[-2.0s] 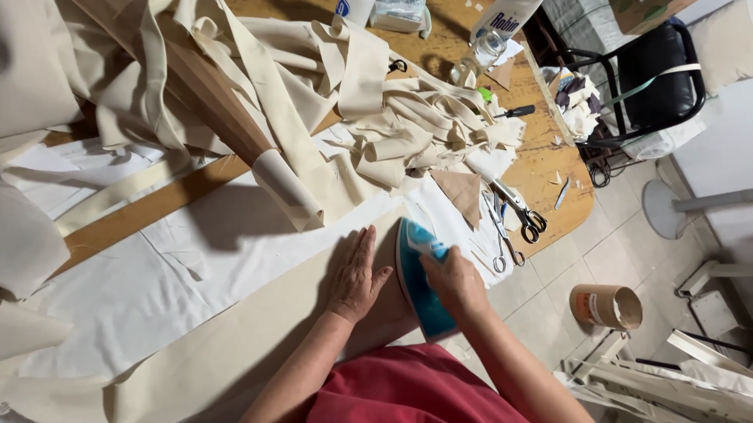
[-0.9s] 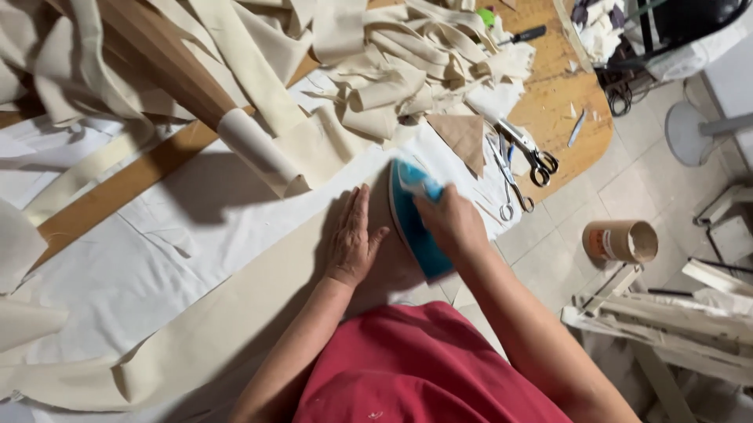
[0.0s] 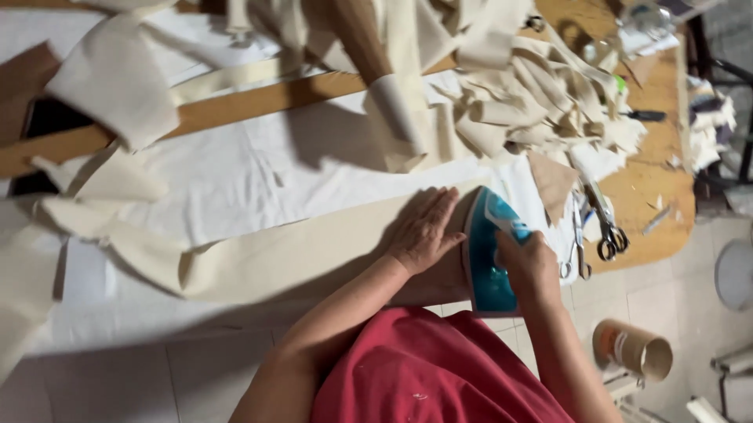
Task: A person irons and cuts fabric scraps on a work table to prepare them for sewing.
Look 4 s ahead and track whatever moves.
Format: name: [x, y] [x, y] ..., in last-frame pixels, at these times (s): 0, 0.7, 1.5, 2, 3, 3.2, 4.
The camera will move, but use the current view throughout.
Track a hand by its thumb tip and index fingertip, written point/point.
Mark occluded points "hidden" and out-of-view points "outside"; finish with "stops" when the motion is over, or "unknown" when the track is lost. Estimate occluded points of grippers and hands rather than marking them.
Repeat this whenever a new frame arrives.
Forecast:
teal steam iron: [494, 253] [502, 229] [494, 298] [611, 378] [680, 172] [667, 170] [667, 170]
sheer white fabric piece: [594, 162] [594, 162] [594, 162] [594, 162] [594, 162] [594, 162] [578, 262]
left hand: [466, 238]/[458, 192] [466, 239]/[460, 192] [469, 239]/[465, 195] [478, 239]/[475, 201] [451, 306]/[449, 283] [483, 297]/[479, 272] [593, 241]/[598, 246]
right hand: [492, 236]/[508, 256] [503, 215]/[508, 243] [513, 295]/[532, 294] [623, 365]/[650, 370] [656, 198]/[681, 198] [627, 191]/[621, 204] [665, 343]/[619, 316]

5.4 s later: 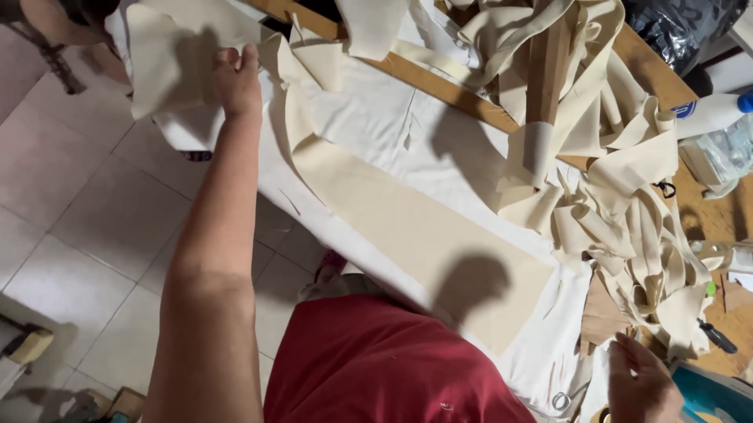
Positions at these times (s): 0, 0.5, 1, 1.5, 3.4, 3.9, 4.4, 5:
long beige fabric strip: [394, 223] [390, 238] [330, 146] [421, 227] [372, 228] [354, 204] [368, 205] [362, 199]
sheer white fabric piece: [600, 376] [632, 369] [611, 379] stops
left hand: [247, 46]/[241, 59] [237, 32]/[224, 26] [374, 209]/[388, 177] [407, 286]/[419, 264] [251, 97]/[257, 95] unknown
right hand: [618, 345]/[621, 341] [570, 327]/[568, 321] [482, 293]/[490, 271] [452, 256]/[478, 234] [574, 345]/[620, 335] [512, 324]/[518, 323] [520, 322]/[529, 321] [575, 400]/[590, 404]

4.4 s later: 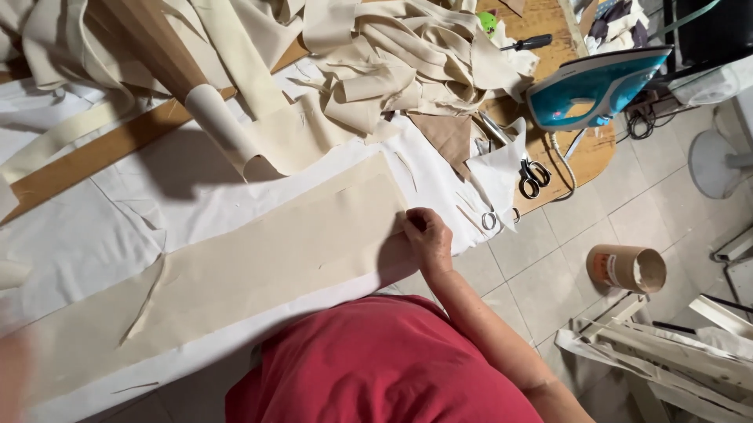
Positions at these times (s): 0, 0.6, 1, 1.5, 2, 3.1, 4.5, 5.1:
long beige fabric strip: [229, 268] [209, 274] stops
sheer white fabric piece: [499, 176] [499, 176] [505, 167] [493, 180] [480, 214] [393, 256] [396, 229] [394, 211]
left hand: [68, 309]/[59, 295] [374, 258]/[379, 220] [392, 230]/[389, 206] [400, 214]/[395, 177] [402, 210]/[388, 174] [385, 256]/[370, 255] [372, 245]/[365, 249] [369, 223]/[360, 229]
right hand: [404, 221]/[409, 212] [493, 217]/[503, 207] [508, 200]/[522, 193] [504, 208]/[505, 207] [502, 221]/[502, 219] [439, 235]/[436, 238] [431, 252]/[429, 248] [426, 234]/[428, 231]

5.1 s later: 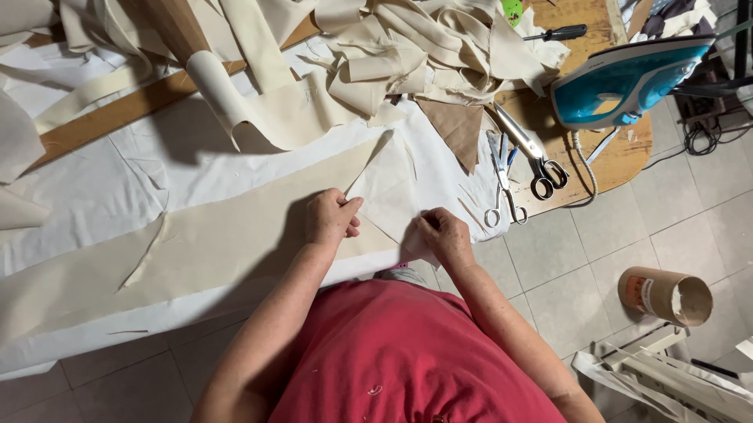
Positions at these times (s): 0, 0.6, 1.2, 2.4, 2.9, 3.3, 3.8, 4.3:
sheer white fabric piece: [388, 194] [389, 193] [393, 192] [377, 180] [385, 170] [377, 114] [374, 135] [371, 161]
left hand: [361, 202]/[352, 208] [358, 198]/[352, 209] [358, 218]/[366, 196] [381, 153]/[377, 159] [397, 132]/[395, 142] [404, 157]/[404, 155] [378, 227]/[384, 190] [374, 230]/[395, 203]
right hand: [421, 222]/[425, 219] [421, 221]/[425, 220] [420, 219]/[424, 219] [399, 228]/[400, 231] [399, 224]/[402, 232] [398, 224]/[401, 234] [396, 223]/[399, 232] [401, 248]/[403, 257]

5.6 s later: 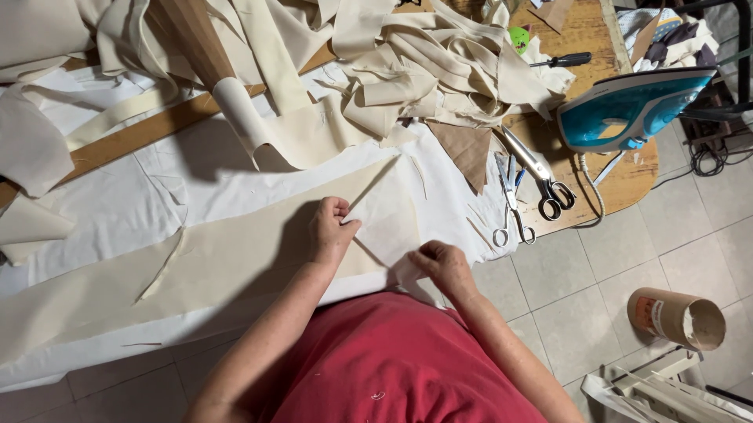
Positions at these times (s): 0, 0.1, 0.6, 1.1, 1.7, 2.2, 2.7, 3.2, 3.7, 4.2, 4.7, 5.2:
sheer white fabric piece: [388, 217] [389, 215] [388, 214] [414, 246] [442, 257] [429, 249] [426, 256] [423, 229] [437, 224] [456, 263] [451, 258] [432, 239]
left hand: [356, 221]/[344, 207] [357, 221]/[344, 205] [360, 221]/[349, 206] [391, 229]/[394, 223] [380, 234]/[392, 232] [388, 217]/[389, 193] [423, 235]/[410, 208] [410, 234]/[397, 221] [445, 249]/[415, 211] [454, 278]/[436, 249] [455, 284]/[436, 254] [446, 257]/[428, 247]
right hand: [408, 257]/[413, 259] [415, 249]/[419, 252] [414, 251]/[420, 256] [427, 237]/[435, 211] [470, 235]/[462, 239] [462, 245]/[451, 249] [444, 243]/[450, 237] [474, 234]/[464, 225] [461, 224]/[467, 239] [465, 223]/[467, 225] [471, 211]/[479, 220] [467, 237]/[465, 236]

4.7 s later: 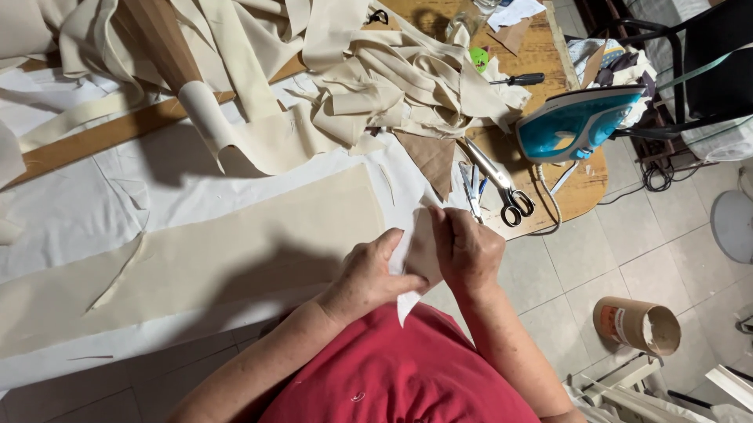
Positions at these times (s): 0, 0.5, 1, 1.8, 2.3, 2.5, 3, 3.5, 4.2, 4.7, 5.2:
sheer white fabric piece: [418, 256] [399, 237] [420, 275] [408, 248] [400, 211] [406, 204] [408, 178] [414, 171] [420, 174] [437, 156] [445, 165]
slim silver scissors: [473, 197] [473, 197] [473, 197] [473, 197] [472, 205] [472, 205] [480, 217] [472, 255] [470, 256] [450, 246] [459, 236]
left hand: [422, 281]/[404, 254] [411, 253]/[394, 245] [399, 247]/[434, 187] [404, 253]/[398, 215] [399, 208]/[352, 135] [398, 199]/[384, 148] [411, 215]/[398, 151] [419, 217]/[401, 145] [426, 221]/[409, 151] [443, 227]/[408, 155] [448, 236]/[422, 167]
right hand: [435, 211]/[444, 219] [433, 236]/[431, 235] [410, 250]/[412, 245] [443, 246]/[443, 225] [466, 243]/[480, 225] [467, 241]/[482, 224] [482, 264]/[496, 237] [459, 299]/[459, 274] [460, 305]/[438, 270] [435, 299]/[419, 268] [433, 287]/[434, 273]

